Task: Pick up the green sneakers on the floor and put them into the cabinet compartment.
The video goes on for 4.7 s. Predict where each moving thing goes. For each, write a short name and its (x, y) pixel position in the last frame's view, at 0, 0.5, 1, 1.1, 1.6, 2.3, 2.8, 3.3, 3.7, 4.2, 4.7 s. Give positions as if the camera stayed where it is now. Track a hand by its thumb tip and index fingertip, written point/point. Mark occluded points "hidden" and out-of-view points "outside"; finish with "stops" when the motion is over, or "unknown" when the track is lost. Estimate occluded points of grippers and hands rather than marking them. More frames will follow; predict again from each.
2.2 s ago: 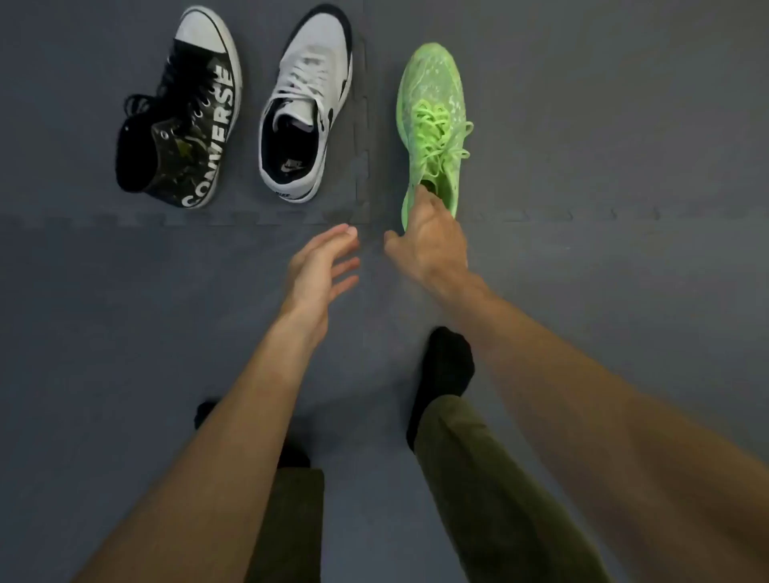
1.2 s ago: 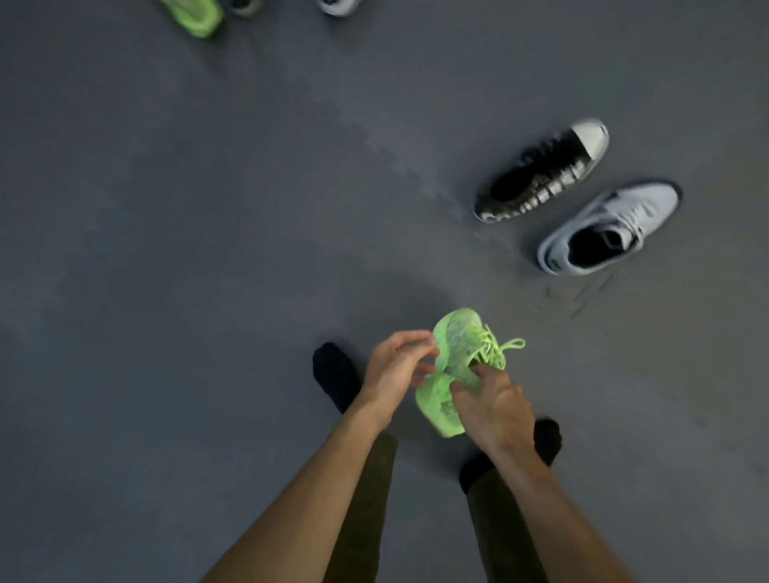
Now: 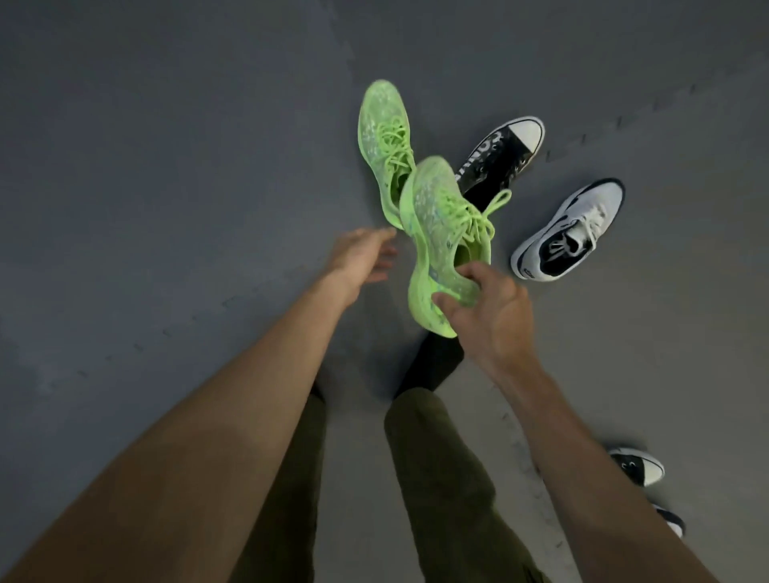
neon green sneaker: (447, 240) (407, 151) (378, 155) (379, 169) (366, 175) hidden hidden hidden hidden hidden hidden
neon green sneaker: (386, 147) (391, 150) (362, 189) (360, 190) (363, 194) (60, 290) hidden hidden hidden hidden hidden
left hand: (392, 230)/(392, 237) (394, 198)/(378, 190) (353, 218)/(342, 209) (351, 226)/(340, 213) (362, 241)/(343, 228) outside unknown
right hand: (435, 291)/(454, 271) (429, 206)/(447, 197) (392, 234)/(399, 209) (388, 246)/(394, 225) (384, 233)/(386, 240) (57, 311)/(42, 329) unknown

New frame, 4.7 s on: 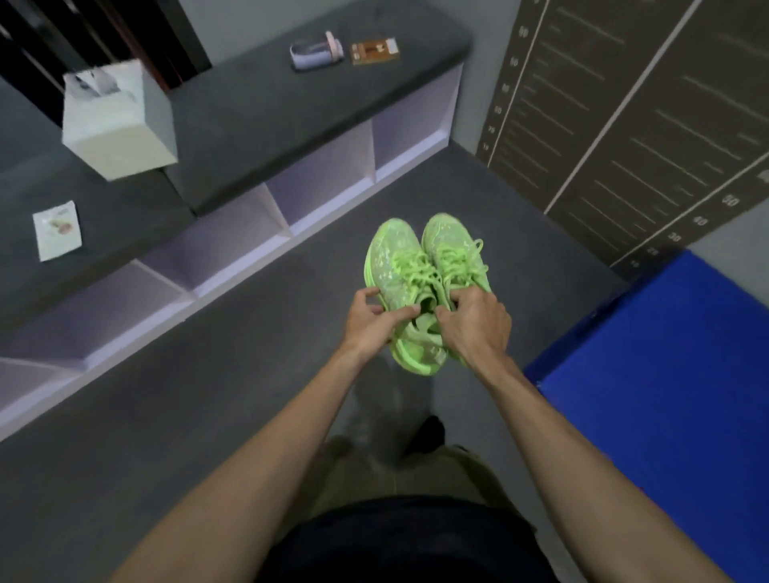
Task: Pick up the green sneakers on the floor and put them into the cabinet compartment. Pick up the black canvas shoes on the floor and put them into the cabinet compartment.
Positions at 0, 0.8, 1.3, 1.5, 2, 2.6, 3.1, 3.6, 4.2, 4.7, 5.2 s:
neon green sneaker: (455, 262) (453, 21) (443, 50) (431, 79) (401, 127) (390, 131) (400, 123) (400, 123) (400, 123) hidden hidden
neon green sneaker: (405, 292) (426, 63) (426, 84) (418, 104) (390, 144) (378, 144) (385, 142) (385, 142) (385, 142) hidden hidden
left hand: (421, 303)/(383, 286) (439, 77)/(415, 101) (436, 99)/(415, 120) (426, 121)/(411, 130) (392, 157)/(383, 154) (381, 159)/(369, 151) (395, 166)/(391, 171) (386, 79)/(377, 83) (437, 189)/(429, 203) (413, 313)/(403, 331) outside
right hand: (443, 308)/(452, 320) (450, 94)/(461, 94) (445, 106)/(450, 103) (436, 125)/(440, 125) (400, 151)/(401, 151) (388, 152)/(389, 151) (411, 162)/(409, 165) (404, 105)/(406, 107) (388, 132)/(388, 141) (409, 271)/(409, 277) (281, 567)/(288, 560)

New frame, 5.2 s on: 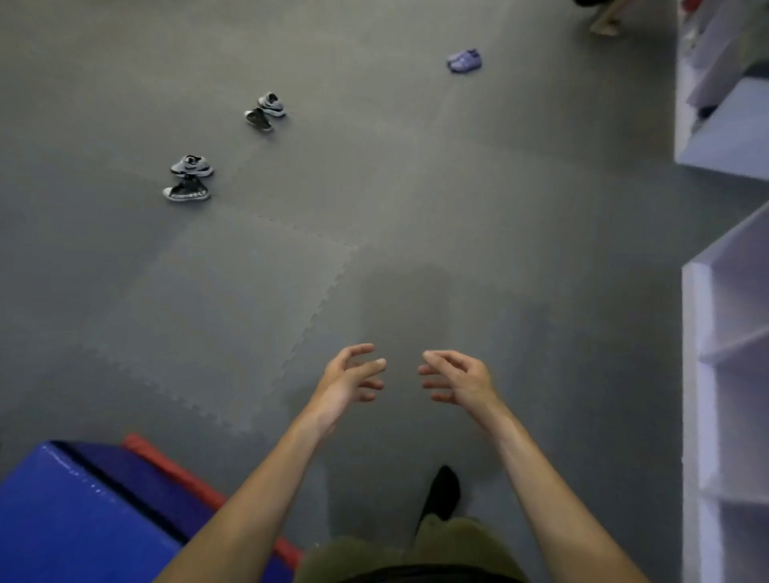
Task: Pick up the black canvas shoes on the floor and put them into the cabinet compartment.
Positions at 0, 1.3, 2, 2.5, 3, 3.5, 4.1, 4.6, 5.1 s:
black Converse canvas shoe: (186, 190) (186, 190) (186, 190) (186, 190) (183, 188) (194, 196) (218, 132) (241, 126) (246, 134)
left hand: (380, 356)/(375, 346) (271, 114)/(274, 120) (194, 72)/(196, 75) (172, 83)/(175, 87) (195, 159)/(194, 165) (203, 171)/(206, 172) (202, 109)/(204, 108) (241, 113)/(244, 115) (240, 116)/(236, 119)
right hand: (423, 346)/(421, 351) (281, 61)/(281, 66) (213, 43)/(216, 48) (183, 71)/(185, 71) (201, 139)/(204, 141) (210, 154)/(212, 155) (212, 110)/(214, 113) (250, 107)/(255, 109) (246, 114)/(249, 118)

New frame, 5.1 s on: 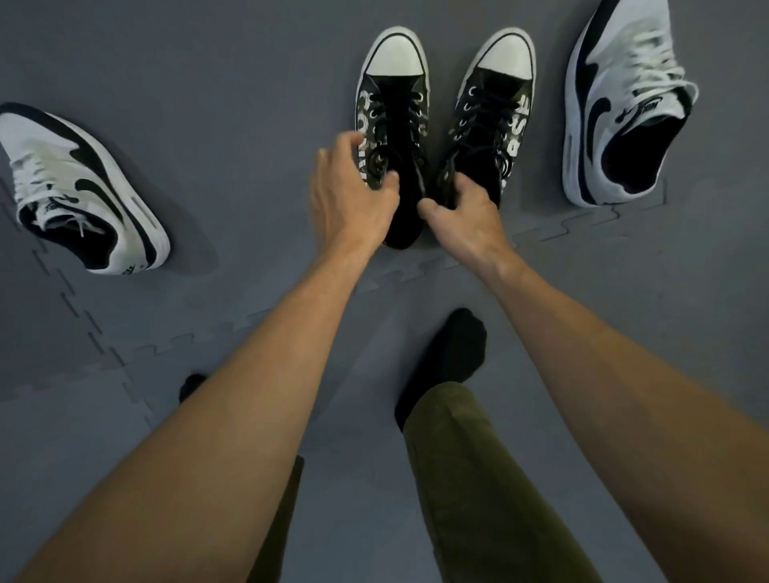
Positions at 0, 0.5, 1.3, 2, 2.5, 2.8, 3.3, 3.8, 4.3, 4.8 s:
black Converse canvas shoe: (490, 120) (455, 168) outside hidden outside outside outside outside outside outside
black Converse canvas shoe: (393, 130) (392, 146) outside outside outside outside outside outside outside outside
left hand: (388, 171)/(367, 144) (380, 237)/(379, 214) outside unknown
right hand: (420, 199)/(422, 190) (405, 244)/(414, 241) outside unknown

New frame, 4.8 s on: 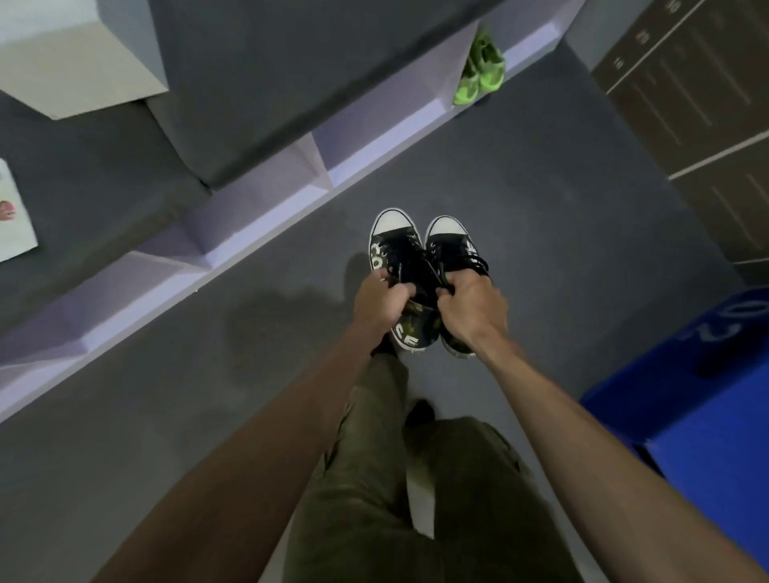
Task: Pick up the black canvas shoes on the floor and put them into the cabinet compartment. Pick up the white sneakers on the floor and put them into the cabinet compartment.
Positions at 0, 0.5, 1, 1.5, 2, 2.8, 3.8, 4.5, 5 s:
black Converse canvas shoe: (454, 276) (411, 175) (368, 127) (351, 120) (362, 128) (362, 128) hidden hidden hidden
black Converse canvas shoe: (401, 276) (380, 185) (343, 141) (324, 134) (335, 143) (335, 143) hidden hidden hidden
left hand: (414, 289)/(408, 281) (387, 195)/(386, 195) (347, 154)/(348, 154) (324, 146)/(320, 142) (351, 158)/(336, 156) (620, 219)/(601, 216) outside outside outside
right hand: (444, 283)/(438, 290) (406, 192)/(405, 199) (364, 147)/(363, 150) (340, 139)/(335, 123) (361, 159)/(370, 140) (534, 276)/(542, 275) outside outside outside

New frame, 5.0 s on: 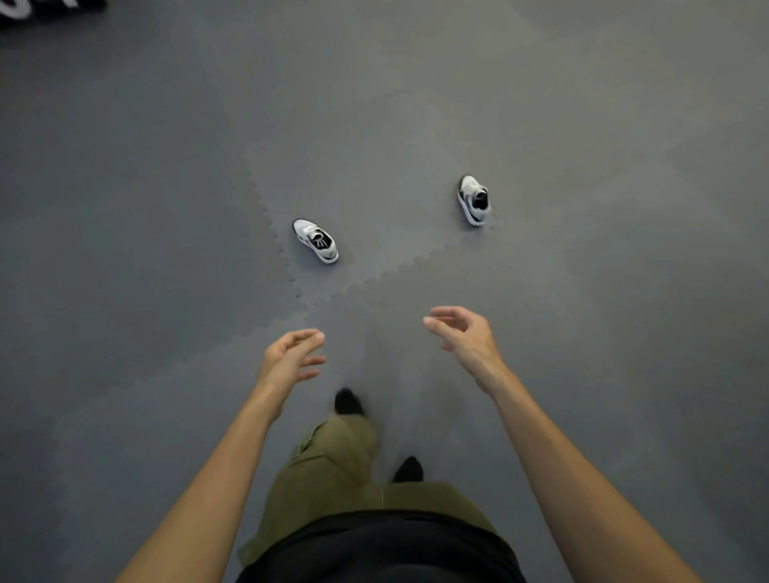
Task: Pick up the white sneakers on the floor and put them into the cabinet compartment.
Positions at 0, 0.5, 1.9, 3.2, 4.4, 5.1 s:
white Nike sneaker: (473, 201) (473, 201) (473, 201) (473, 201) (495, 193) (507, 162)
white Nike sneaker: (316, 240) (316, 240) (348, 233) (423, 215) (471, 196) (486, 169)
left hand: (322, 336)/(321, 337) (349, 212)/(347, 216) (372, 240)/(371, 242) (425, 211)/(416, 209) (476, 203)/(466, 197) (485, 162)/(472, 169)
right hand: (426, 324)/(430, 319) (436, 183)/(439, 189) (385, 230)/(385, 231) (427, 213)/(431, 214) (488, 201)/(489, 202) (506, 167)/(507, 167)

